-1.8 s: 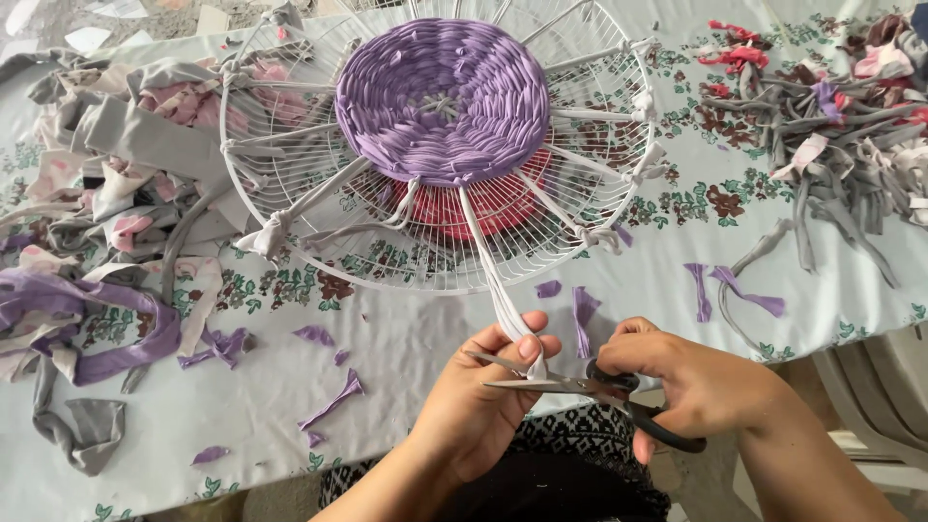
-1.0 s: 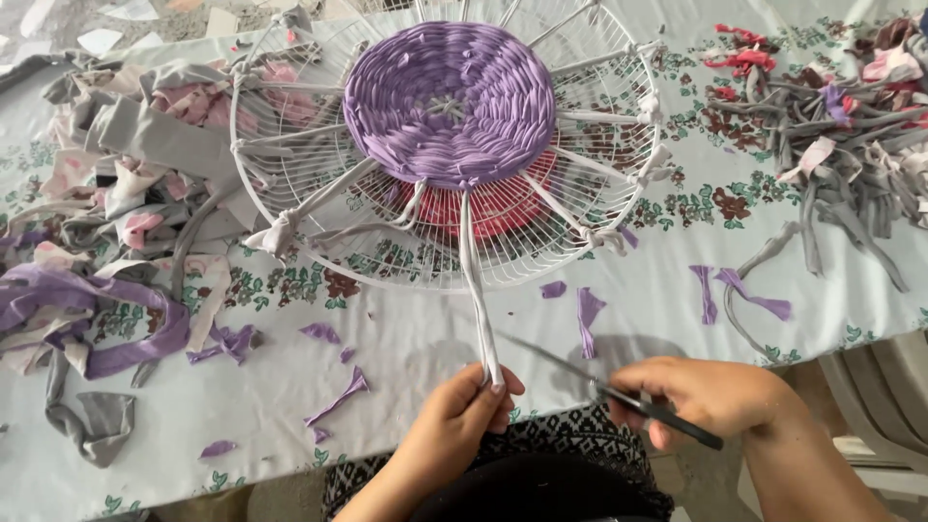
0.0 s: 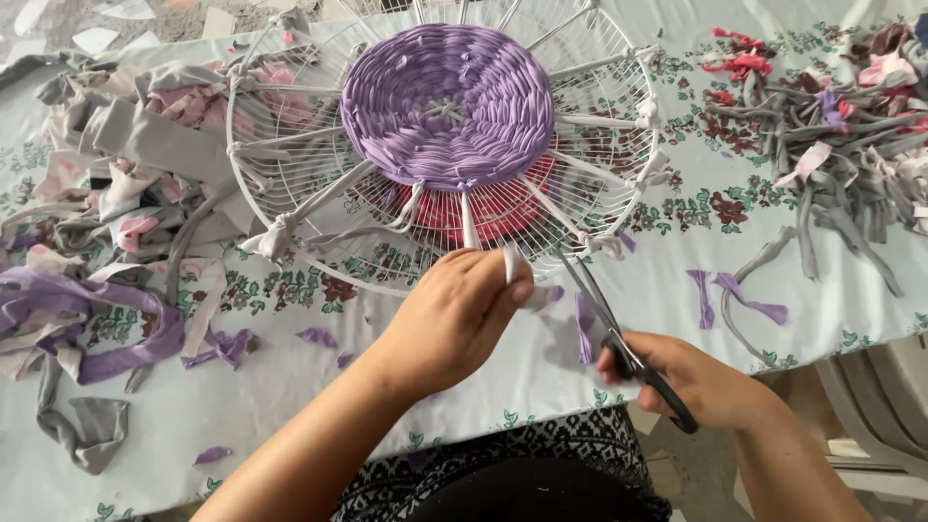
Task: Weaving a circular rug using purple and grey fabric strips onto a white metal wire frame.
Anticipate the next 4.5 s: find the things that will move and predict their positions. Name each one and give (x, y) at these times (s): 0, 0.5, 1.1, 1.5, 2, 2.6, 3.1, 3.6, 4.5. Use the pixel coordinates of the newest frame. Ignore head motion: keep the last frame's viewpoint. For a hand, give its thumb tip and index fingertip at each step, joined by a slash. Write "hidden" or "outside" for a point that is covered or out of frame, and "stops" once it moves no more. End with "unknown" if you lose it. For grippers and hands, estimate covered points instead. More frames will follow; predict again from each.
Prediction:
black-handled scissors: (616, 339) (602, 338) (586, 330) (548, 320) (554, 322) (635, 316) (594, 302) stops
light grey fabric strip: (473, 241) (475, 251) (480, 262) (469, 219) (470, 219) (463, 243) (463, 243) (463, 243) (482, 166)
left hand: (529, 287)/(521, 291) (542, 292)/(542, 314) (521, 257)/(521, 248) (510, 248)/(505, 242) (513, 250)/(509, 247) (533, 326)/(531, 324) (465, 208)/(462, 209) (465, 227)/(468, 221) (455, 190)/(466, 186)
right hand: (637, 403)/(606, 376) (611, 410)/(593, 362) (586, 406)/(573, 359) (541, 371)/(531, 351) (544, 374)/(550, 368) (698, 311)/(689, 310) (489, 206)/(471, 178) (478, 198)/(486, 192) (514, 168)/(519, 184)

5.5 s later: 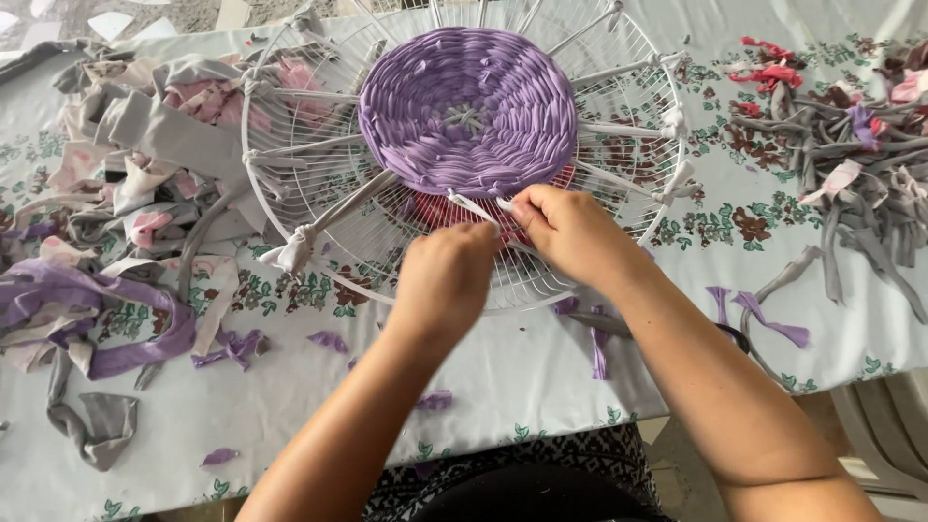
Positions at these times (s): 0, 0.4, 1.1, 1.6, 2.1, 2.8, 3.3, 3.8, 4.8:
light grey fabric strip: (503, 207) (516, 225) (546, 248) (515, 263) (512, 261) (505, 260) (502, 260) (515, 260) (519, 267)
light grey fabric strip: (471, 209) (468, 218) (461, 240) stops
left hand: (488, 251)/(489, 249) (460, 206)/(480, 196) (472, 237)/(488, 229) (493, 308)/(511, 287) (523, 328)/(532, 311) (513, 305)/(519, 305) (508, 317)/(519, 287) (480, 319)/(495, 312) (518, 312)/(518, 320)
right hand: (519, 212)/(513, 223) (514, 223)/(515, 233) (569, 297)/(569, 329) (519, 328)/(532, 364) (526, 316)/(548, 356) (536, 295)/(517, 298) (517, 270)/(490, 277) (520, 294)/(520, 331) (520, 335)/(517, 358)

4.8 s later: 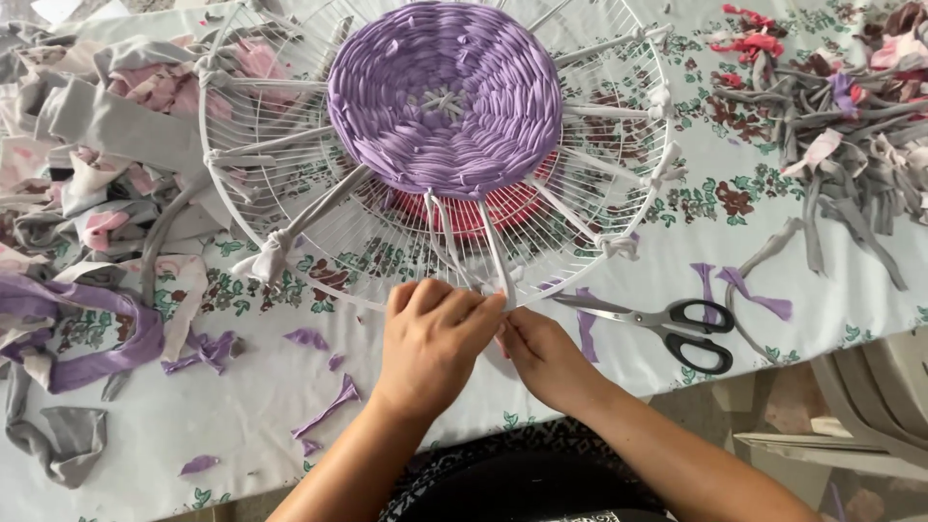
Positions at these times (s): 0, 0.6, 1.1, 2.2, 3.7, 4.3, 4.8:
light grey fabric strip: (497, 258) (495, 257) (502, 262) (485, 259) (465, 257) (465, 262) (450, 260)
left hand: (501, 303)/(501, 311) (509, 322)/(496, 294) (500, 313)/(503, 298) (505, 311)/(503, 313) (478, 310)/(477, 321) (467, 304)/(452, 269) (461, 299)/(463, 278)
right hand: (505, 326)/(503, 350) (520, 327)/(517, 340) (515, 330)/(538, 375) (499, 335)/(511, 367) (486, 304)/(490, 311) (499, 253)/(510, 246) (445, 252)/(461, 251)

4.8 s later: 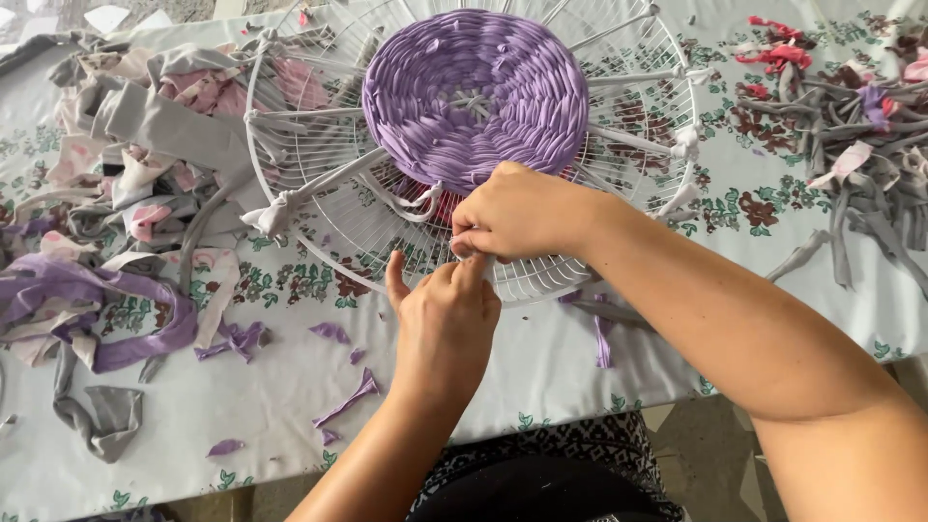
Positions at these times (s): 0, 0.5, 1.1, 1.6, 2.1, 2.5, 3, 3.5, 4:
light grey fabric strip: (471, 255) (490, 236) (489, 248) (488, 241) (493, 241) (496, 244) (496, 246) (505, 248) (507, 251)
left hand: (480, 293)/(483, 273) (483, 277)/(483, 271) (480, 287)/(481, 297) (483, 290)/(472, 276) (494, 288)/(468, 263) (491, 290)/(467, 263) (498, 295)/(469, 264) (508, 288)/(478, 263) (452, 259)/(454, 233)
right hand: (466, 247)/(482, 247) (499, 284)/(507, 287) (501, 285)/(504, 281) (498, 285)/(508, 286) (506, 285)/(518, 289) (510, 291)/(517, 287) (511, 289)/(518, 267) (519, 307)/(533, 303) (533, 295)/(540, 294)

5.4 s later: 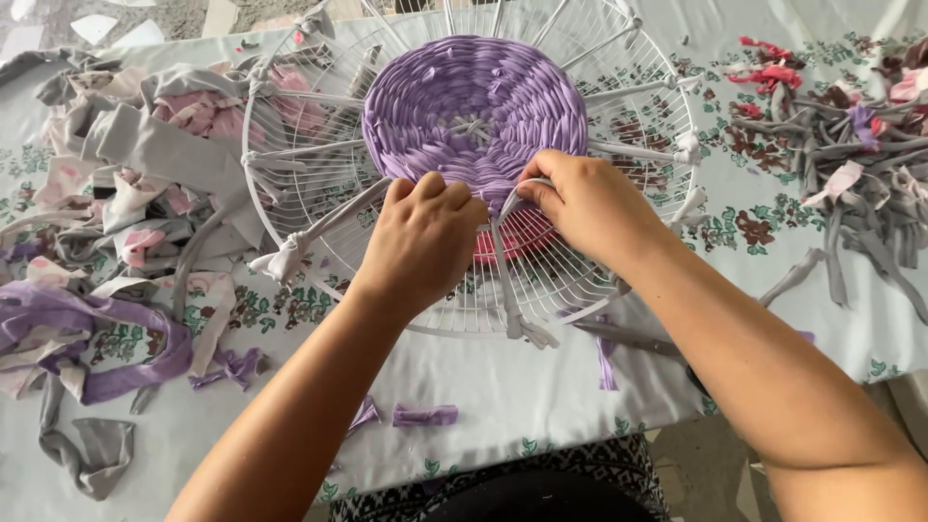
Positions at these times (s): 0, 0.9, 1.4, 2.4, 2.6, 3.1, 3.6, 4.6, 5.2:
light grey fabric strip: (513, 202) (493, 227) (451, 199) (475, 218) (474, 224) (478, 221) (492, 219) (520, 218) (551, 220)
left hand: (468, 216)/(468, 229) (464, 254)/(463, 240) (437, 200)/(432, 189) (460, 237)/(458, 246) (455, 258)/(451, 261) (480, 251)/(474, 257) (478, 222)/(488, 211) (489, 217)/(492, 217) (513, 228)/(500, 237)
right hand: (525, 194)/(527, 190) (532, 225)/(533, 225) (519, 222)/(504, 212) (502, 227)/(495, 211) (512, 234)/(504, 226) (503, 238)/(501, 226) (522, 233)/(511, 222) (541, 212)/(533, 195) (565, 203)/(561, 196)

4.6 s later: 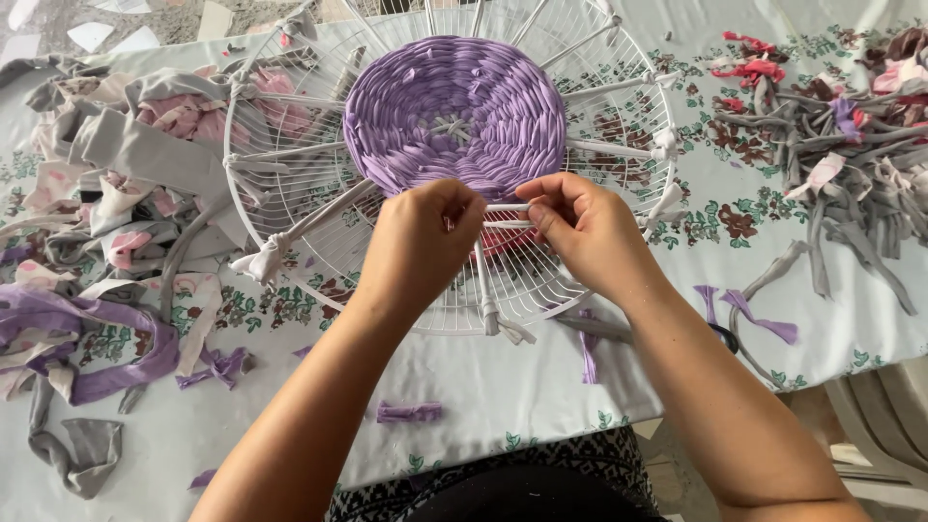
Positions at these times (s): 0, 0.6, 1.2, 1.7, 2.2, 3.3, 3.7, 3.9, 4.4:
light grey fabric strip: (505, 216) (538, 220) (510, 250) (506, 228) (462, 210) (474, 227) (484, 226) (486, 234) (488, 220)
left hand: (481, 217)/(484, 216) (506, 228)/(494, 237) (498, 233)/(512, 228) (488, 212)/(491, 225) (467, 178)/(468, 168) (466, 255)/(438, 248) (484, 243)/(468, 246) (484, 259)/(484, 259) (496, 255)/(500, 252)
right hand: (533, 212)/(526, 195) (557, 203)/(554, 196) (547, 222)/(532, 225) (534, 238)/(532, 230) (538, 252)/(537, 262) (498, 233)/(504, 228) (496, 246)/(501, 244) (495, 239)/(503, 244) (524, 220)/(512, 227)

